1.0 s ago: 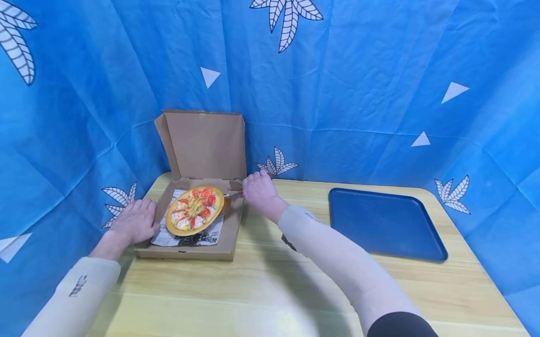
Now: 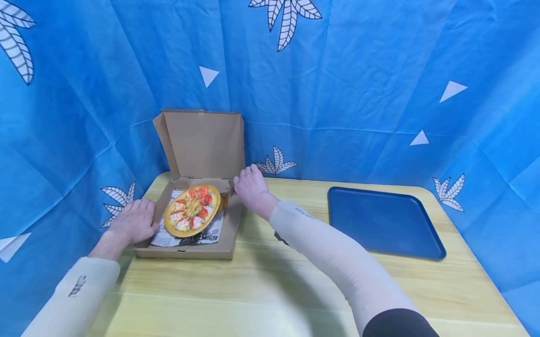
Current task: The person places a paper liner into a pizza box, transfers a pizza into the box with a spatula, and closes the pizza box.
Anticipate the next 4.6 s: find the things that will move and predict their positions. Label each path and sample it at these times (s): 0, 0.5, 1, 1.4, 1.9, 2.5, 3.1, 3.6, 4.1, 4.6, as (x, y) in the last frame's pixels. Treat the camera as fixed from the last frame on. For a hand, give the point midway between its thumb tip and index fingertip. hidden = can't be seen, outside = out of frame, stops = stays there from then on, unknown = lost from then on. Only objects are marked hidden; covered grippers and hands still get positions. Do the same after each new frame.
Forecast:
metal spatula with wooden handle: (226, 196) (226, 196) (232, 195) (238, 193) (246, 192) (252, 191) (259, 189) (268, 186) (272, 185) (281, 188)
right hand: (242, 188) (241, 183) (248, 183) (254, 181) (261, 180) (266, 175) (275, 170) (287, 173) (298, 178) (311, 186)

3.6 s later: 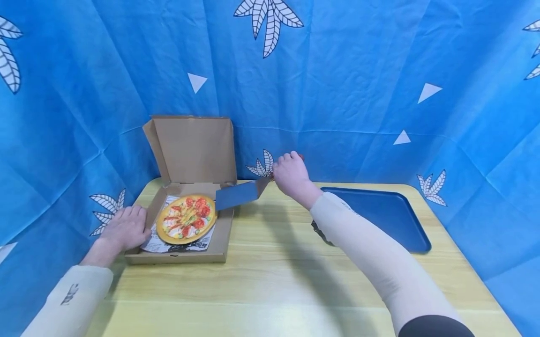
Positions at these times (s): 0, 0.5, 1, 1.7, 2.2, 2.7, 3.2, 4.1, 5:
metal spatula with wooden handle: (258, 188) (263, 186) (274, 189) (298, 198) (314, 205) (333, 211) (354, 214) (379, 214) (384, 220)
right hand: (277, 174) (288, 179) (299, 186) (321, 197) (335, 206) (354, 212) (374, 215) (403, 218) (409, 223)

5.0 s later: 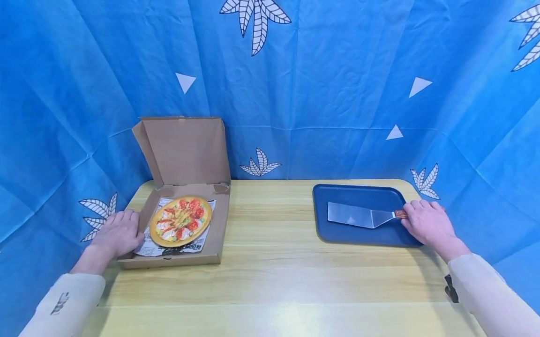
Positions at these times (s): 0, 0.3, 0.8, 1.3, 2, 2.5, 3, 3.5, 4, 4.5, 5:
right hand: (404, 219) (403, 220) (401, 217) (395, 210) (361, 199) (328, 199) (296, 204) (271, 208) (245, 212) (229, 219) (222, 223)

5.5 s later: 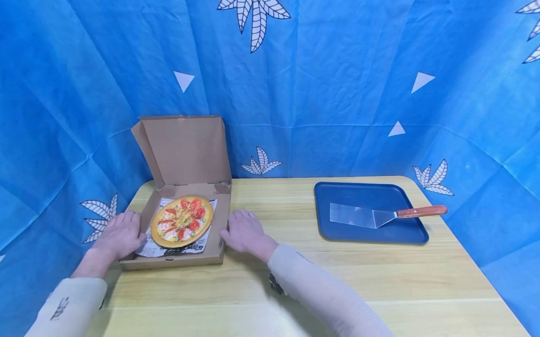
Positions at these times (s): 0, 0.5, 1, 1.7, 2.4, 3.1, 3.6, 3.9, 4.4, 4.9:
pizza with tomato topping: (181, 221) (184, 222) (193, 222) (208, 221) (226, 220) (247, 220) (259, 222) (263, 222) (268, 222) (267, 222)
cardboard pizza box: (185, 191) (188, 192) (198, 192) (213, 191) (230, 190) (251, 190) (263, 191) (267, 191) (272, 191) (272, 191)
newsprint paper liner: (175, 250) (177, 251) (186, 251) (202, 251) (221, 249) (244, 250) (257, 250) (261, 251) (266, 251) (266, 251)
left hand: (137, 226) (140, 227) (149, 226) (167, 226) (185, 225) (207, 225) (219, 225) (224, 225) (229, 226) (229, 225)
right hand: (222, 223) (226, 225) (236, 227) (252, 224) (270, 224) (293, 228) (307, 230) (312, 231) stops

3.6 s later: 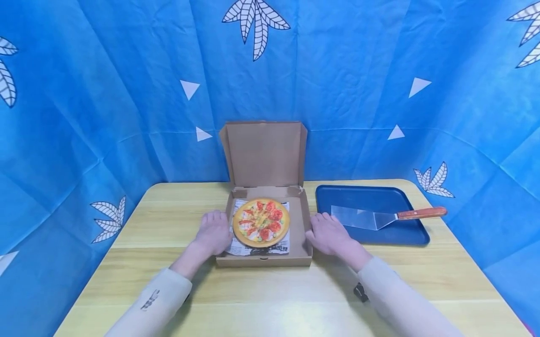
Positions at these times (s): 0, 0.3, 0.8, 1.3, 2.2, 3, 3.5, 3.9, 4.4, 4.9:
left hand: (223, 226) (228, 226) (232, 227) (232, 226) (231, 219) (234, 191) (232, 179) (230, 168) (231, 157) (235, 156)
right hand: (308, 231) (313, 232) (318, 233) (316, 230) (315, 222) (316, 192) (316, 177) (315, 166) (314, 155) (311, 151)

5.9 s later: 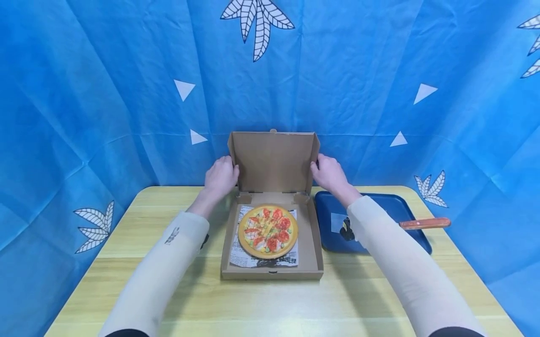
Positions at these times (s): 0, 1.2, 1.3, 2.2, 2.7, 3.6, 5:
cardboard pizza box: (273, 199) (273, 200) (272, 200) (273, 203) (273, 206) (273, 213) (273, 228)
left hand: (231, 167) (228, 166) (228, 167) (226, 179) (228, 183) (229, 194) (218, 206)
right hand: (309, 164) (314, 163) (314, 164) (315, 179) (315, 184) (316, 196) (322, 209)

